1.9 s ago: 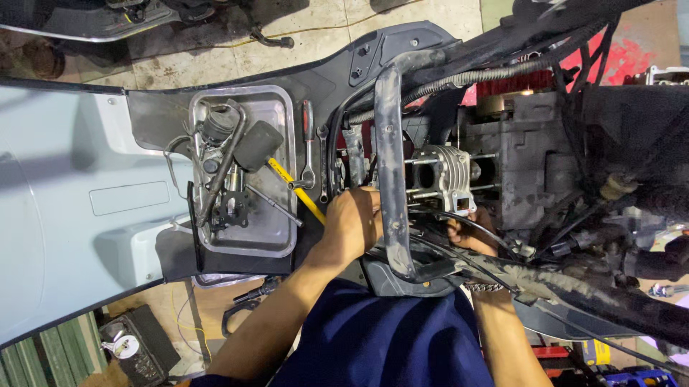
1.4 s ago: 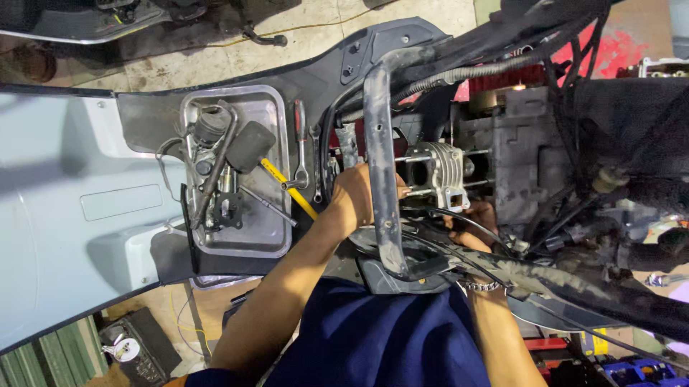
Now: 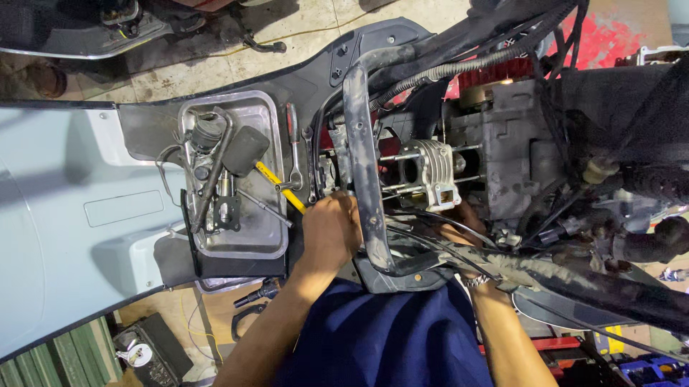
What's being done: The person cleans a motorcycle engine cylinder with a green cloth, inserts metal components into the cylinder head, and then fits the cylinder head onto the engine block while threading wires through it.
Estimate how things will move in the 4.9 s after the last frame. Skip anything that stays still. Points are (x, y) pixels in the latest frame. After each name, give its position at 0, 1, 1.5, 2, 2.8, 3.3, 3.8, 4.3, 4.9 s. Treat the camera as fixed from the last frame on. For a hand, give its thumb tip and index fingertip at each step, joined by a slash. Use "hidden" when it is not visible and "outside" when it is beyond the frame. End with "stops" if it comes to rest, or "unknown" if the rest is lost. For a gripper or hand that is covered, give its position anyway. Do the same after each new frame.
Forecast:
silver finned engine cylinder: (430, 172) (430, 172) (430, 172) (430, 172) (430, 172) (430, 172) (432, 173) (450, 164) (446, 165)
thin metal pick rod: (396, 197) (394, 201) (392, 203) hidden hidden (227, 217) hidden hidden hidden
left hand: (357, 210)/(353, 214) (364, 213)/(352, 219) (357, 225)/(354, 223) (357, 206)/(350, 206) (312, 194)/(310, 197) (235, 235)/(230, 237) (440, 172)/(407, 150) (462, 161)/(438, 168) (461, 162)/(430, 166)
right hand: (454, 222)/(454, 203) (444, 203)/(434, 200) (445, 199)/(432, 198) (448, 196)/(431, 195) (454, 197)/(432, 195) (461, 202)/(436, 197) (466, 182)/(433, 177) (478, 156)/(458, 151) (473, 154)/(457, 147)

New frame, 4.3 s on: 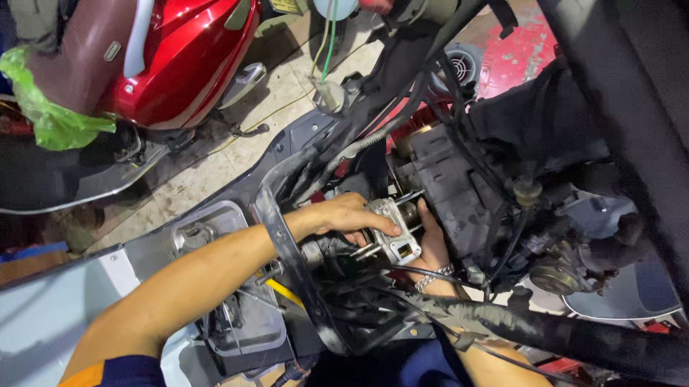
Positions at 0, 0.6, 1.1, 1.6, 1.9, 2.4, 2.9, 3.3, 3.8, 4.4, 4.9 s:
silver finned engine cylinder: (392, 228) (391, 229) (389, 226) (380, 232) (387, 225) (374, 231) (376, 228) (381, 222) (386, 224) (391, 221) (399, 216)
left hand: (391, 231)/(382, 235) (395, 229)/(376, 233) (391, 224)/(377, 229) (367, 243)/(381, 239) (380, 239)/(386, 233) (366, 243)/(369, 220) (368, 237)/(372, 214) (364, 229)/(375, 227) (347, 201)/(360, 206) (379, 197)/(383, 202) (392, 200)/(398, 200)
right hand: (423, 206)/(405, 205) (419, 206)/(402, 203) (421, 215)/(401, 218) outside/(427, 378) (407, 221)/(419, 221) (411, 222)/(414, 221) (401, 218)/(404, 211) (362, 253)/(400, 214) (357, 247)/(401, 219) (354, 244)/(391, 221) (366, 236)/(387, 218)

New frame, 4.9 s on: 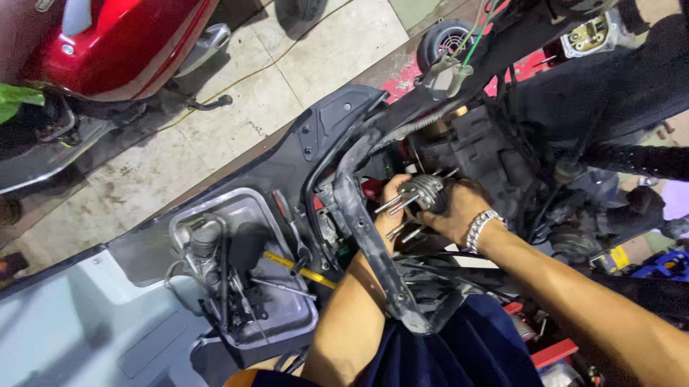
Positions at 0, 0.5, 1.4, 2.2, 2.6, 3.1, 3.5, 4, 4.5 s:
silver finned engine cylinder: (424, 195) (420, 192) (441, 207) stops
left hand: (402, 179)/(408, 178) (403, 171)/(411, 169) (390, 210)/(385, 204) (400, 229)/(398, 223) (406, 237)/(403, 232) (405, 239)/(402, 231) (405, 235)/(403, 228) (407, 235)/(396, 218) (302, 311)/(291, 310)
right hand: (418, 217)/(434, 197) (418, 216)/(444, 200) (476, 275)/(456, 249) (469, 243)/(464, 214) (443, 241)/(437, 214) (442, 238)/(440, 212) (445, 236)/(445, 208) (447, 234)/(448, 206) (450, 232)/(451, 202)

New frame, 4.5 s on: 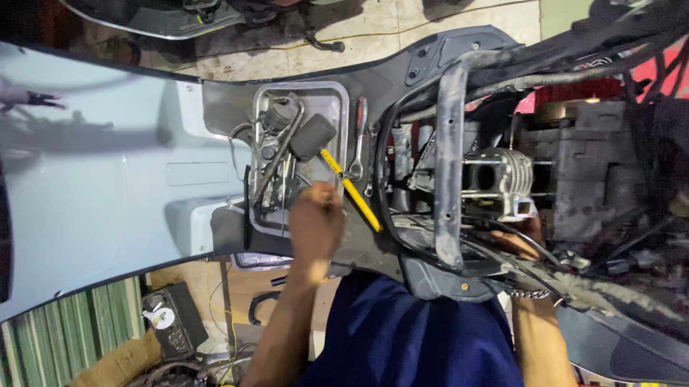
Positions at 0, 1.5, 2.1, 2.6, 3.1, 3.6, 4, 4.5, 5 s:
thin metal pick rod: (284, 209) hidden (427, 153) (425, 157) (424, 160) (423, 163) (426, 161) (291, 189) (304, 192)
left hand: (337, 192)/(329, 185) (456, 200)/(463, 186) (430, 204)/(429, 203) (463, 198)/(458, 195) (460, 198)/(457, 196) (406, 200)/(402, 206) (418, 203)/(410, 202) (287, 195)/(283, 188) (503, 154)/(490, 112)
right hand: (499, 231)/(516, 204) (502, 231)/(524, 201) (504, 229)/(524, 200) (506, 228)/(526, 198) (503, 227)/(525, 200) (503, 227)/(520, 201) (499, 228)/(504, 217) (491, 227)/(496, 219) (494, 232)/(497, 221)

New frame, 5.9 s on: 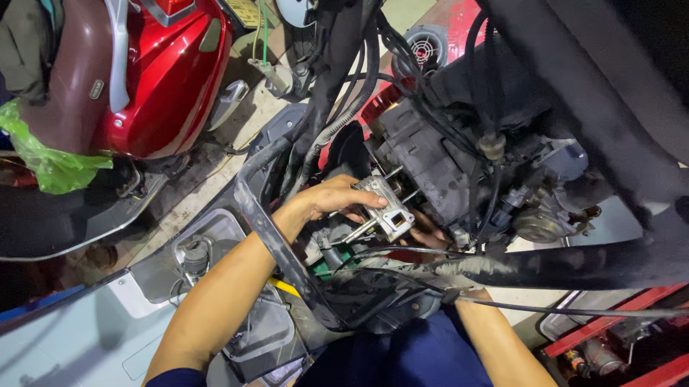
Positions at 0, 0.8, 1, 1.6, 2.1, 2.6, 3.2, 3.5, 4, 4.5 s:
left hand: (380, 202)/(382, 203) (391, 196)/(389, 200) (392, 194)/(391, 197) (384, 188)/(387, 199) (329, 236)/(327, 231) (357, 244)/(357, 233) (361, 246)/(356, 237) (336, 246)/(338, 239) (311, 253)/(311, 247) (385, 201)/(385, 201)
right hand: (417, 234)/(414, 223) (408, 226)/(396, 236) (411, 221)/(391, 229) (403, 241)/(403, 229) (422, 236)/(410, 221) (435, 241)/(411, 227) (425, 242)/(413, 222) (426, 236)/(414, 218) (427, 238)/(413, 222) (424, 238)/(411, 223)

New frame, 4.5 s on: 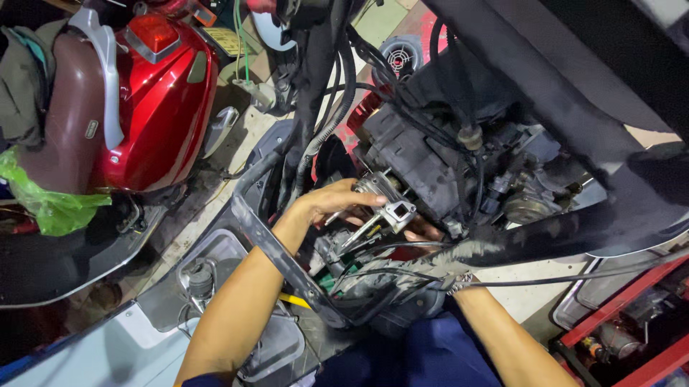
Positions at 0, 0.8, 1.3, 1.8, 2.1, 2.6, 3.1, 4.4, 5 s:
silver finned engine cylinder: (384, 200) (387, 193) (391, 195) (399, 189) (403, 190) (384, 179) (384, 179) hidden hidden
long black chain guide strip: (247, 370) (247, 370) (247, 370) (247, 370) (247, 370) (247, 370) (247, 370) (247, 370) (244, 353)
left hand: (380, 197)/(382, 198) (383, 192)/(385, 189) (389, 204)/(391, 200) (389, 197)/(386, 196) (386, 205)/(383, 190) (290, 295)/(296, 281) (271, 382)/(262, 380) outside outside
right hand: (426, 232)/(412, 220) (428, 239)/(412, 228) (406, 220)/(387, 229) (411, 215)/(395, 227) (412, 227)/(398, 230) (457, 272)/(456, 256) outside outside outside

